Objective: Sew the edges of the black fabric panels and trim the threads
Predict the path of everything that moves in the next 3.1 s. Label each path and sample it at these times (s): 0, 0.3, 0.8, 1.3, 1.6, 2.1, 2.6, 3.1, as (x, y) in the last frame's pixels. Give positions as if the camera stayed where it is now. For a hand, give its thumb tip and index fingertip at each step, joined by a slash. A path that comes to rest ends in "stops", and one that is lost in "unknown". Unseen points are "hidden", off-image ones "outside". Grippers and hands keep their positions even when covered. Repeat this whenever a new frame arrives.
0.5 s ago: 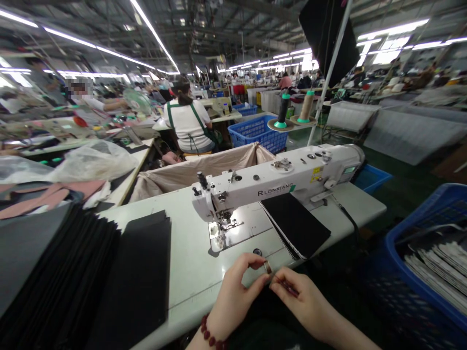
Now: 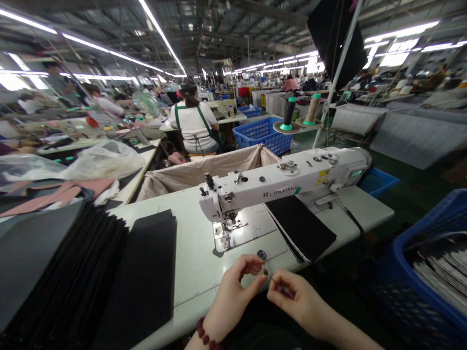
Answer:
thread snips: (286, 291) (287, 273) (291, 286) (295, 278) (280, 269) (264, 251) (265, 253) (265, 274)
small metal bobbin: (265, 269) (265, 269) (271, 271) (273, 278) (267, 283) (259, 256) (259, 256) hidden
round metal bobbin case: (261, 255) (261, 255) (261, 255) (261, 255) (261, 255) (259, 254) (260, 255) (248, 273)
left hand: (265, 278)/(264, 264) (268, 279)/(266, 266) (273, 278)/(269, 267) (268, 287)/(273, 276) (261, 292)/(268, 280) (240, 298)/(243, 279) (235, 288)/(236, 278) (246, 276)/(249, 271)
right hand: (270, 288)/(276, 292) (274, 275)/(280, 282) (278, 284)/(285, 292) (281, 279)/(288, 286) (271, 275)/(271, 281) (263, 256)/(259, 250) (260, 260)/(259, 253) (250, 280)/(250, 271)

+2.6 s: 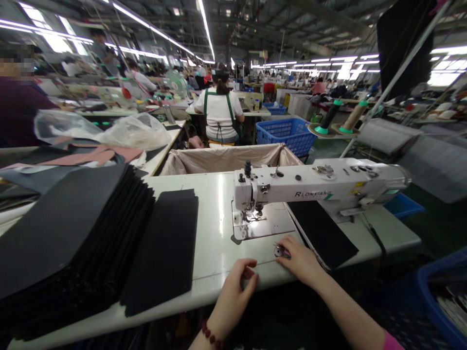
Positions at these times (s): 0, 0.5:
thread snips: (285, 250) (290, 269)
round metal bobbin case: (279, 251) (272, 264)
left hand: (256, 276)/(258, 266) (272, 267)/(273, 263)
right hand: (279, 256)/(278, 248) (274, 272)/(274, 263)

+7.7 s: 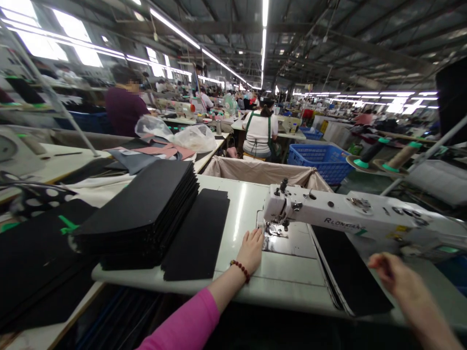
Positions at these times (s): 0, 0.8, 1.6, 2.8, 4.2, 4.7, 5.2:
thread snips: hidden (286, 251) (299, 232) (306, 255) (327, 294) (348, 288) (351, 325)
left hand: (257, 245)/(265, 237) (269, 234)/(263, 233) (264, 230)/(263, 231) (267, 228)/(266, 228) (256, 231)/(258, 232) (215, 246)/(210, 231) (249, 248)/(249, 233)
right hand: (361, 257)/(351, 267) (278, 251)/(286, 260) (288, 226)/(284, 232) (296, 252)/(291, 252) (316, 289)/(310, 285) (338, 290)/(343, 269) (347, 322)/(332, 303)

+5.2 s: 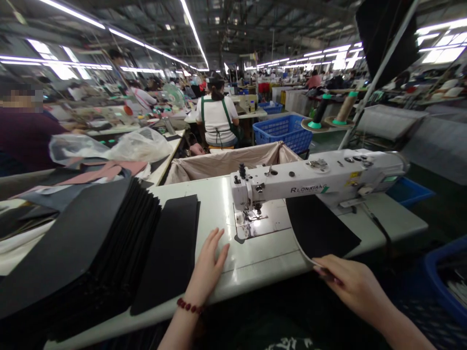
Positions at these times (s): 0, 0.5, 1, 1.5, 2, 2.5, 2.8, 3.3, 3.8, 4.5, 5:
black fabric panel with beige backing: (320, 231) (254, 291) (241, 285) (242, 278) (238, 273) (239, 271) (238, 269) stops
thread snips: (328, 275) (269, 265) (254, 238) (253, 239) (254, 238) (254, 238) (253, 239) (254, 238) (254, 238) (256, 235) (269, 209)
left hand: (227, 245)/(225, 230) (249, 267)/(257, 249) (246, 239)/(246, 224) (244, 231)/(244, 218) stops
right hand: (326, 273)/(312, 262) (260, 266)/(251, 261) (258, 238)/(247, 227) (256, 238)/(245, 228) (256, 238)/(246, 227) (257, 237)/(246, 226) (257, 238)/(245, 226) (257, 238)/(245, 226) (256, 237)/(245, 226) (256, 233)/(248, 226) (262, 206)/(266, 211)

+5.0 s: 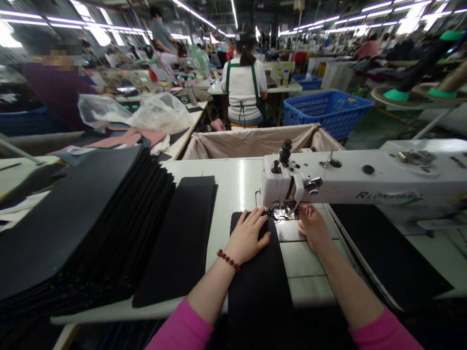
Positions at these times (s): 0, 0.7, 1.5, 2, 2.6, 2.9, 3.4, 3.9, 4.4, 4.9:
black fabric panel with beige backing: (258, 277) (258, 277) (257, 278) (261, 274) (261, 258) (260, 249) (255, 228) (251, 208) (248, 197) (248, 189)
thread snips: (307, 211) (307, 211) (306, 211) (281, 242) stops
right hand: (298, 206)/(300, 212) (296, 204)/(301, 212) (297, 205)/(300, 212) (284, 242)/(273, 228) (284, 240)/(274, 225) stops

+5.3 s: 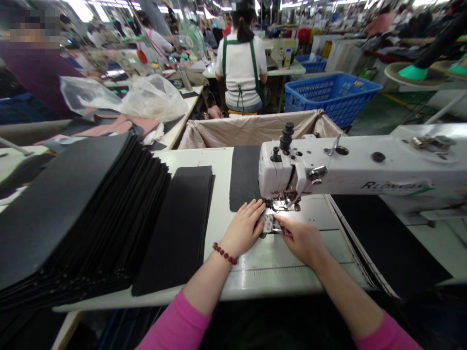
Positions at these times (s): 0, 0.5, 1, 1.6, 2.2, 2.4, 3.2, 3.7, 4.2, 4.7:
black fabric panel with beige backing: (246, 179) (246, 178) (246, 176) (242, 242) (218, 324) outside (261, 345) (267, 266) (266, 274) (269, 272)
thread snips: (282, 231) (282, 231) (285, 230) (294, 226) (289, 278) (305, 301) (379, 293) (361, 284) (374, 308) (377, 325)
left hand: (263, 222)/(268, 207) (263, 222)/(267, 205) (263, 220)/(262, 199) (265, 317)/(262, 274) outside outside/(151, 345) (174, 285)/(186, 270) (179, 293)/(198, 279) (338, 319)/(355, 298) (348, 306)/(351, 303)
right hand: (286, 231)/(275, 216) (286, 231)/(275, 216) (287, 231)/(277, 216) (289, 227)/(283, 217) (278, 281)/(262, 262) (286, 316)/(278, 303) (364, 314)/(357, 311) (359, 291)/(345, 275) (361, 307)/(355, 303) (364, 323)/(355, 323)

